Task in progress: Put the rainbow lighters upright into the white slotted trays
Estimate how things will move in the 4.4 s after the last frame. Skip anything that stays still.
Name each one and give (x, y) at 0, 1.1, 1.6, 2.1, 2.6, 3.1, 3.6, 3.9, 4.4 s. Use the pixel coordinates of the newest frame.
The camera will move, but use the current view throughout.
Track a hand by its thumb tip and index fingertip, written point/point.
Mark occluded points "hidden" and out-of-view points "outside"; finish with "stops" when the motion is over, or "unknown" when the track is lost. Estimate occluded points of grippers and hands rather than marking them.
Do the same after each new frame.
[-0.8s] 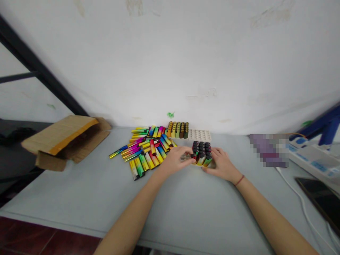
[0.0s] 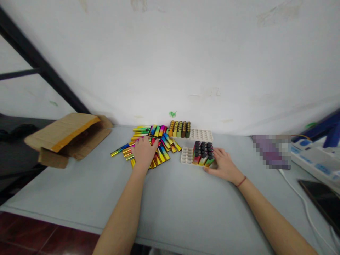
red-gold rainbow lighter: (148, 142) (161, 136) (165, 144) (161, 142) (164, 143) (171, 142) (180, 146) (183, 148) (188, 147)
left hand: (157, 139)/(151, 140) (167, 135)/(164, 131) (163, 133)/(166, 146) (159, 136)/(164, 144) (163, 137)/(167, 146) (174, 137)/(176, 141) (185, 145)/(187, 141) (187, 148)/(190, 143) (187, 148)/(189, 145)

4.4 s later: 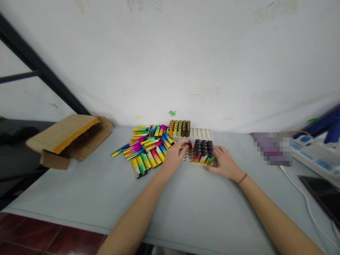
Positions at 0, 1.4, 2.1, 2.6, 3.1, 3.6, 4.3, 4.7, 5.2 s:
blue-yellow rainbow lighter: (121, 149) (124, 147) (163, 137) (169, 146) (172, 147) (172, 147) (184, 145) (185, 146) (188, 147)
left hand: (187, 147)/(189, 144) (126, 147)/(124, 148) (170, 135)/(169, 137) (167, 138)/(171, 148) (169, 139)/(173, 149) (171, 139)/(174, 150) (187, 145)/(188, 144) (187, 147)/(190, 144) (189, 149)/(191, 144)

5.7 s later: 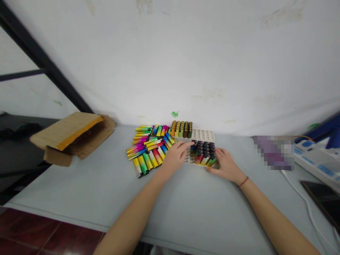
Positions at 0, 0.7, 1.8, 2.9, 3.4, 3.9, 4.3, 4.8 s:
magenta-gold rainbow lighter: (141, 140) (142, 141) (174, 140) (174, 146) (174, 146) (180, 146) (183, 146) (186, 148)
left hand: (186, 149)/(193, 144) (145, 141)/(144, 138) (179, 141)/(177, 142) (172, 136)/(176, 149) (171, 136)/(174, 150) unknown

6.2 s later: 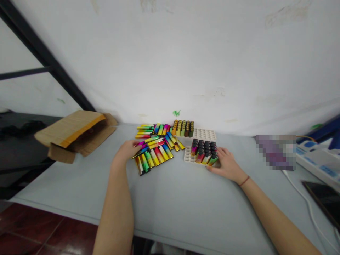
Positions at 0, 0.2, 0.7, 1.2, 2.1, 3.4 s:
purple-gold rainbow lighter: (139, 145) (139, 144) (135, 135) (149, 138) (174, 145) (190, 150)
left hand: (144, 146)/(142, 146) (143, 146)/(142, 145) (137, 131)/(140, 135) unknown

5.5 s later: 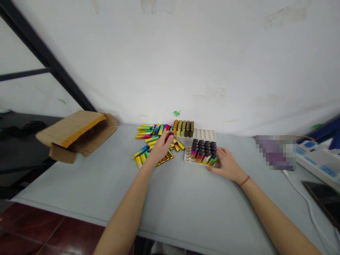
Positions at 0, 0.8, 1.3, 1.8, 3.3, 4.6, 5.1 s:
pink-gold rainbow lighter: hidden (169, 143) (170, 144) (172, 145) (191, 154) (194, 156) (194, 156)
blue-gold rainbow lighter: (141, 152) (141, 152) (141, 152) (141, 152) (141, 152) (141, 146) (160, 136)

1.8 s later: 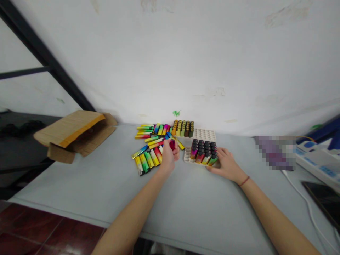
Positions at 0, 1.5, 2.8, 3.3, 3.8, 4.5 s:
pink-gold rainbow lighter: (172, 145) (191, 154) (194, 156) stops
blue-gold rainbow lighter: (140, 152) (140, 152) (140, 146) (159, 136) (163, 139) (169, 144)
left hand: (169, 135)/(175, 147) (194, 155)/(192, 151) (143, 148)/(141, 148) (163, 130)/(164, 133) unknown

